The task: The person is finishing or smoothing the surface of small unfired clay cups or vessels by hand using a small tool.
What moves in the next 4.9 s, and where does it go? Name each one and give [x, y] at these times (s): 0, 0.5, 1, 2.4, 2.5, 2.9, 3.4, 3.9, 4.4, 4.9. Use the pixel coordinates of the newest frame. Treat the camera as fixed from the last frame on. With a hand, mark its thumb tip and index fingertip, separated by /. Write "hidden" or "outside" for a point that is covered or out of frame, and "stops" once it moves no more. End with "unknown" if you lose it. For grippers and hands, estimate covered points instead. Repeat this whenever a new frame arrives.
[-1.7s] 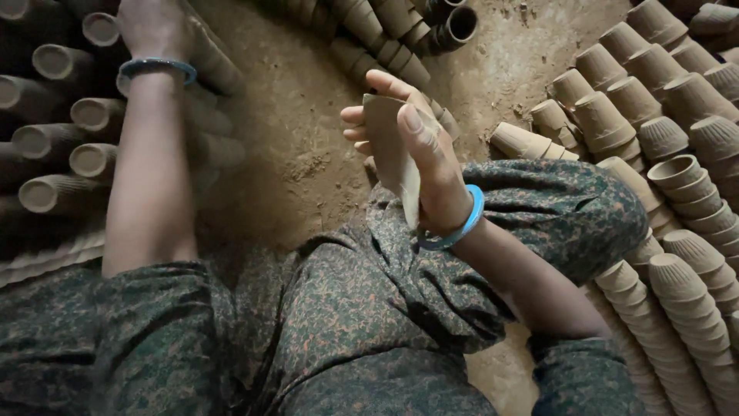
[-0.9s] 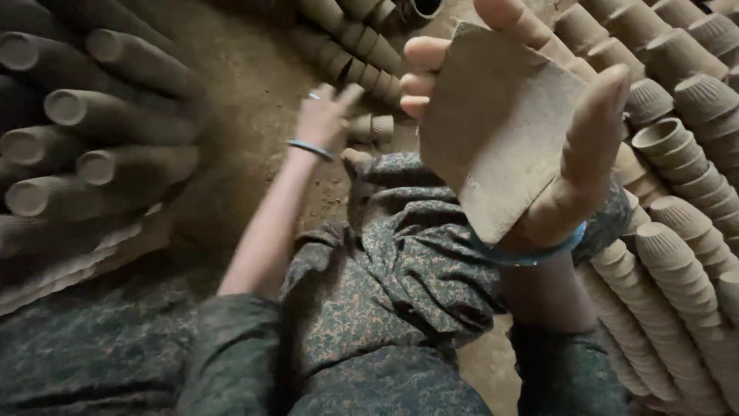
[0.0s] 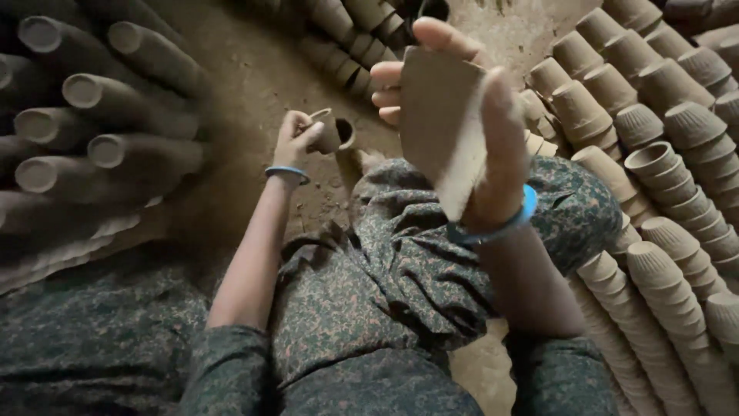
flat sandpaper piece: [441, 125] [285, 236] [332, 209] [282, 227] [291, 202] [283, 202] [315, 196] [323, 201] [325, 145] [338, 106]
small clay cup: [322, 132] [290, 194] [285, 211] [262, 215] [263, 216] [259, 208] [248, 231] [149, 194] [101, 8] [102, 23]
left hand: [324, 131]/[311, 132] [290, 155]/[308, 156] [256, 171]/[275, 176] [258, 171]/[274, 176] [265, 176]/[268, 180] [259, 163]/[275, 176] [232, 173]/[265, 180] [153, 131]/[169, 120] [125, 4]/outside [123, 19]/[96, 3]
right hand: [512, 78]/[430, 54] [257, 245]/[246, 178] [285, 155]/[291, 175] [244, 243]/[255, 185] [248, 220]/[264, 174] [245, 219]/[258, 153] [264, 134]/[270, 115] [293, 130]/[300, 84] [291, 150]/[307, 73] [307, 129]/[326, 51]

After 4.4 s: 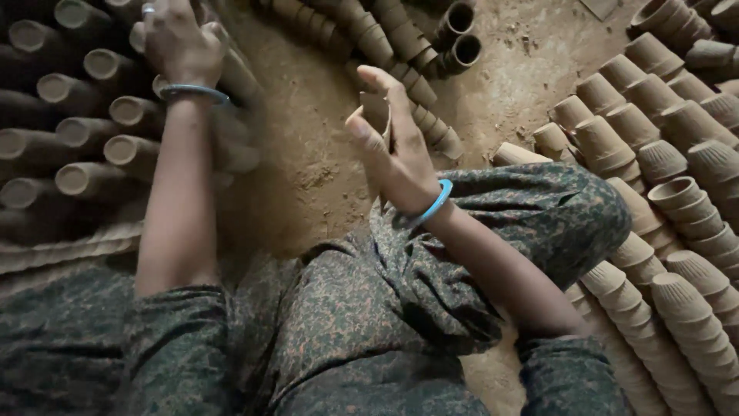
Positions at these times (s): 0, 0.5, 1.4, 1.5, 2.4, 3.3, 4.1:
flat sandpaper piece: [375, 127] [392, 93] [366, 152] [352, 160] [341, 172] [345, 168] [361, 189]
small clay cup: [199, 17] [192, 31] [195, 44] stops
small clay cup: hidden hidden [329, 161] [320, 156] [325, 165] [330, 173] [331, 191]
left hand: [207, 21]/[189, 8] [199, 35]/[181, 21] [319, 148]/[318, 154] [301, 139]/[308, 136] [310, 144]/[323, 159] [302, 150]/[309, 171] [307, 166]/[324, 179]
right hand: [350, 125]/[365, 70] [367, 105]/[384, 51] [326, 168]/[348, 97] [332, 181]/[344, 106] [307, 181]/[330, 150] [319, 164]/[322, 147] [328, 121]/[320, 135]

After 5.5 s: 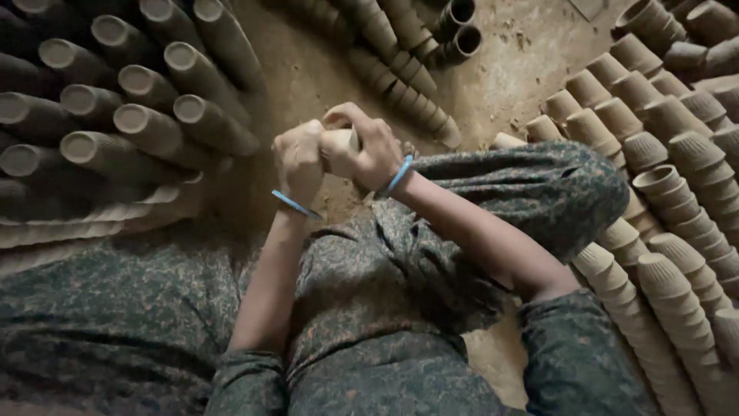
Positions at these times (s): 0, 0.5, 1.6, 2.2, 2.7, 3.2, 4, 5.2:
flat sandpaper piece: [354, 141] [339, 155] [348, 139] [383, 110] [347, 188] [390, 150] [360, 245] [398, 127]
small clay cup: [466, 40] [466, 40] [466, 40] [466, 40] [466, 40] [466, 40] [456, 55] [361, 67]
left hand: [312, 125]/[320, 146] [338, 139]/[333, 149] [302, 125]/[308, 147] unknown
right hand: [321, 136]/[330, 117] [306, 158]/[330, 90] [321, 140]/[324, 119] [365, 114]/[365, 86] [327, 198]/[325, 131] [338, 193]/[331, 124] [310, 264]/[323, 262] [361, 130]/[382, 92]

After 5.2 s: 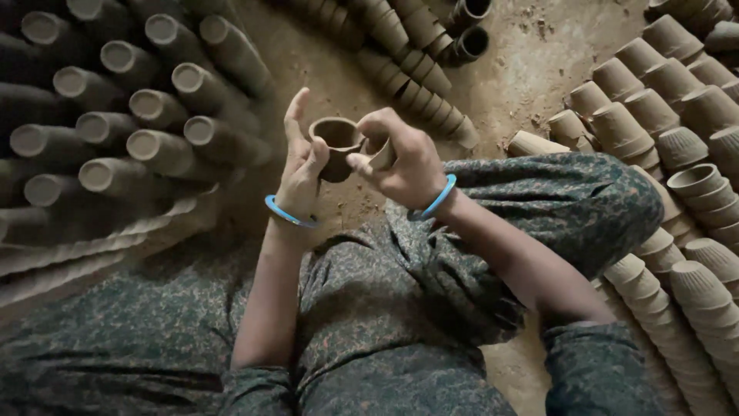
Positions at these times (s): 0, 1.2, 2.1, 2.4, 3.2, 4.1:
flat sandpaper piece: [381, 154] [370, 178] [352, 202] [345, 197] [330, 186] [356, 201]
small clay cup: [336, 146] [338, 201] [297, 203] [307, 222] [308, 201] [324, 208]
left hand: [317, 137]/[311, 93] [309, 215]/[297, 174] [263, 168]/[284, 171] [293, 174]/[313, 175] [281, 169]/[301, 178] [293, 174]/[304, 178]
right hand: [350, 163]/[360, 128] [323, 227]/[321, 212] [314, 227]/[317, 144] [305, 250]/[292, 183] [296, 203]/[303, 161] [305, 168]/[297, 151]

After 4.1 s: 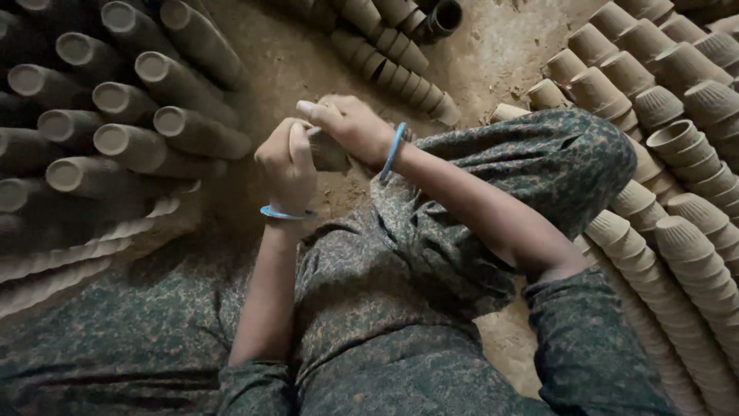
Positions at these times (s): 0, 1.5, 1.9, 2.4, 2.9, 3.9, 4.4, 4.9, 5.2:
flat sandpaper piece: [360, 165] [324, 156] [340, 162] [357, 168] [304, 168] [333, 166] [314, 152] [327, 97] [296, 159]
small clay cup: [327, 150] [305, 147] [309, 149] [320, 164] [298, 160] [261, 122] [310, 150] [321, 161] [292, 152]
left hand: [297, 128]/[308, 135] [295, 132]/[296, 148] [281, 130]/[291, 139] [290, 133]/[309, 147] [312, 140]/[310, 129] [225, 118]/[240, 105] [313, 126]/[330, 124] [292, 132]/[311, 141] [296, 133]/[308, 129]
right hand: [309, 124]/[303, 108] [294, 164]/[302, 119] [300, 120]/[302, 126] [300, 109]/[309, 113] [275, 180]/[273, 109] [314, 115]/[299, 137] [289, 164]/[294, 81] [297, 101]/[300, 78] [271, 168]/[276, 99]

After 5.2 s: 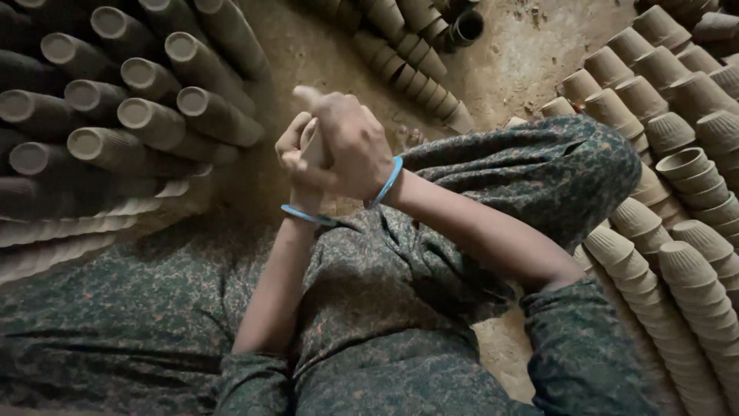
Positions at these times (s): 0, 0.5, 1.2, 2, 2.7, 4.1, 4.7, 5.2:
flat sandpaper piece: [315, 147] [355, 89] [362, 106] [417, 51] [420, 51] [394, 6] [328, 61] hidden
small clay cup: [309, 141] [335, 155] [209, 13] outside stops
short stack of nested clay cups: [385, 16] [385, 16] [385, 16] [385, 16] [385, 16] outside outside [246, 81]
left hand: [315, 124]/[327, 121] [317, 123]/[337, 133] [219, 1]/outside [189, 1]/outside [247, 129]/[236, 113] [319, 143]/[318, 139] [320, 147]/[320, 145] [313, 155]/[313, 152]
right hand: [290, 154]/[303, 86] [329, 83]/[339, 73] [334, 116]/[362, 71] [398, 60]/[435, 40] [404, 64]/[424, 39] [352, 8]/outside [323, 56]/[333, 2] [317, 130]/[314, 104]

